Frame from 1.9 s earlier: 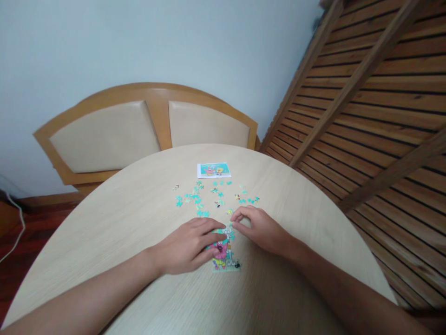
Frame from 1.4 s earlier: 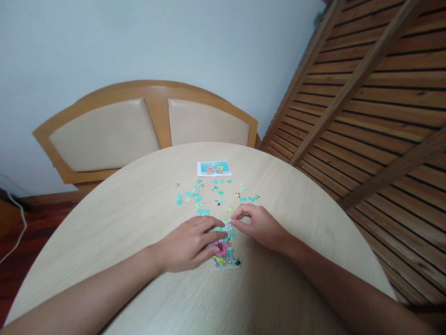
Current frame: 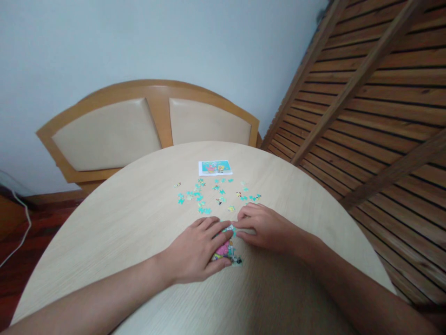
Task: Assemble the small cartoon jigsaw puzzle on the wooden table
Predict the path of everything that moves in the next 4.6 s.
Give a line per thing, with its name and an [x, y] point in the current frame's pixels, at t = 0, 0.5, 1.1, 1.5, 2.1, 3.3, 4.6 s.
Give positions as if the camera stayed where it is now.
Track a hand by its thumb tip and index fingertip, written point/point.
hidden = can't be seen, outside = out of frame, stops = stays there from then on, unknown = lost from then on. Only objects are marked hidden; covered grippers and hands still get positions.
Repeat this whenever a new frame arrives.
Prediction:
partly assembled cartoon puzzle: [227, 248] [227, 248] [227, 248] [227, 248] [227, 248] [225, 243] [222, 239]
yellow and brown puzzle piece: [178, 184] [178, 184] [179, 187] [176, 196] hidden hidden hidden
left hand: [233, 263]/[237, 235] [215, 221]/[218, 209] [182, 195]/[178, 193] [172, 197]/[176, 195] [192, 220]/[200, 219] [222, 247]/[229, 238] [213, 222]/[214, 203]
right hand: [238, 234]/[235, 232] [239, 238]/[232, 230] [239, 237]/[232, 229] [240, 237]/[232, 229] [238, 238]/[228, 226] [236, 220]/[226, 215] [244, 209]/[235, 205]

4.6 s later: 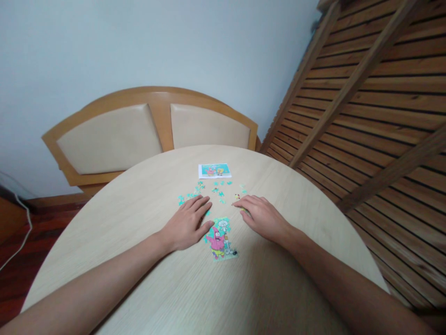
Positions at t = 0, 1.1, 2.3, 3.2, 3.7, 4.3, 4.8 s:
left hand: [213, 223]/[213, 205] [221, 220]/[227, 215] [219, 245]/[227, 236] stops
right hand: [243, 211]/[234, 207] [235, 215]/[233, 207] [234, 244]/[228, 236] [234, 240]/[234, 229] [234, 236]/[233, 234] stops

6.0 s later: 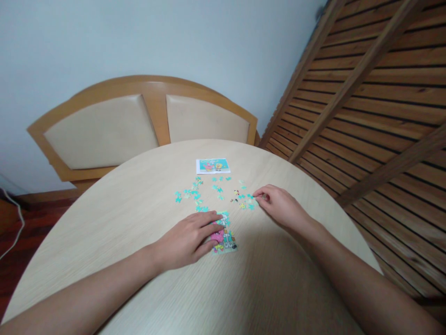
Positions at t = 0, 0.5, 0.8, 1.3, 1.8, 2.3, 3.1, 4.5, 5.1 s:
teal puzzle piece: [251, 207] [251, 207] [251, 207] [251, 207] [251, 207] hidden hidden [239, 221] [232, 223]
left hand: [219, 242]/[228, 230] [219, 241]/[228, 230] [219, 242]/[227, 230] [219, 241]/[226, 230] [213, 220]/[218, 209] [208, 208]/[205, 189] [214, 221]/[220, 205] [219, 242]/[227, 234] [219, 242]/[228, 234]
right hand: [259, 197]/[254, 197] [262, 195]/[255, 193] [260, 197]/[256, 195] [258, 199]/[264, 202] [258, 199]/[263, 201] [250, 201]/[250, 197] [233, 215]/[221, 208] [239, 224]/[239, 221] [233, 221]/[231, 223]

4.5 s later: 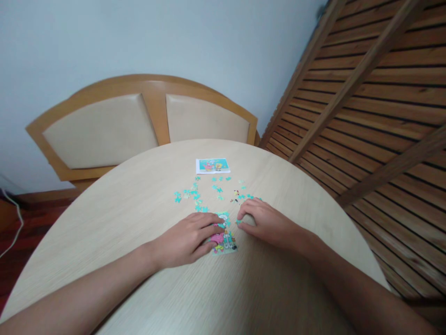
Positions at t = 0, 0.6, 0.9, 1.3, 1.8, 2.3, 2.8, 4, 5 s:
teal puzzle piece: [239, 221] [232, 223] [228, 226] [228, 226] [228, 227] [229, 227] [229, 227] hidden hidden
cartoon face puzzle piece: hidden hidden hidden hidden hidden hidden [196, 218] [216, 225] [219, 228]
left hand: [219, 243]/[227, 234] [219, 243]/[228, 234] [219, 244]/[229, 234] [218, 243]/[229, 233] [218, 244]/[226, 234] [204, 226]/[207, 221] [196, 218]/[196, 218] [216, 226]/[213, 222] [221, 228]/[217, 225]
right hand: [239, 224]/[239, 221] [233, 221]/[231, 224] [228, 226]/[228, 228] [229, 226]/[230, 229] [234, 234]/[229, 233] [235, 240]/[227, 229] [235, 244]/[227, 228] [223, 233]/[221, 226] [221, 236]/[215, 227]

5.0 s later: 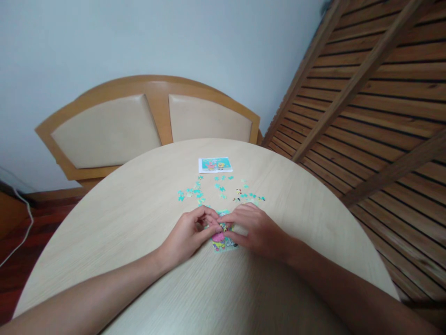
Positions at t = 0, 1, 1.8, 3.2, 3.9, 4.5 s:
yellow puzzle piece: hidden hidden hidden [245, 204] [244, 205] [242, 218]
cartoon face puzzle piece: [222, 226] [236, 224] stops
left hand: [224, 226]/[220, 223] [223, 252]/[233, 232] stops
right hand: [224, 234]/[218, 225] [234, 233]/[235, 221] [237, 229]/[233, 221] [271, 187]/[268, 188] [245, 208]/[245, 204] [243, 221]/[241, 219]

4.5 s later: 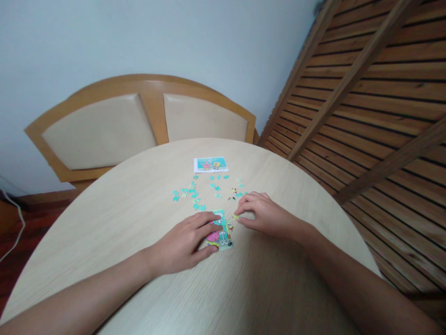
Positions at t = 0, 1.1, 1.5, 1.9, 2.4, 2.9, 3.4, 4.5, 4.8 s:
yellow and red puzzle piece: [234, 190] [234, 190] [234, 190] [234, 190] [234, 190] [234, 190] [234, 190] [238, 193] [238, 201]
right hand: [239, 220]/[236, 218] [239, 225]/[237, 221] [238, 225]/[235, 223] [236, 227]/[234, 224] [243, 223]/[236, 224] [249, 204]/[245, 206] [260, 196]/[256, 196] [244, 209]/[240, 209] [242, 207]/[230, 201]

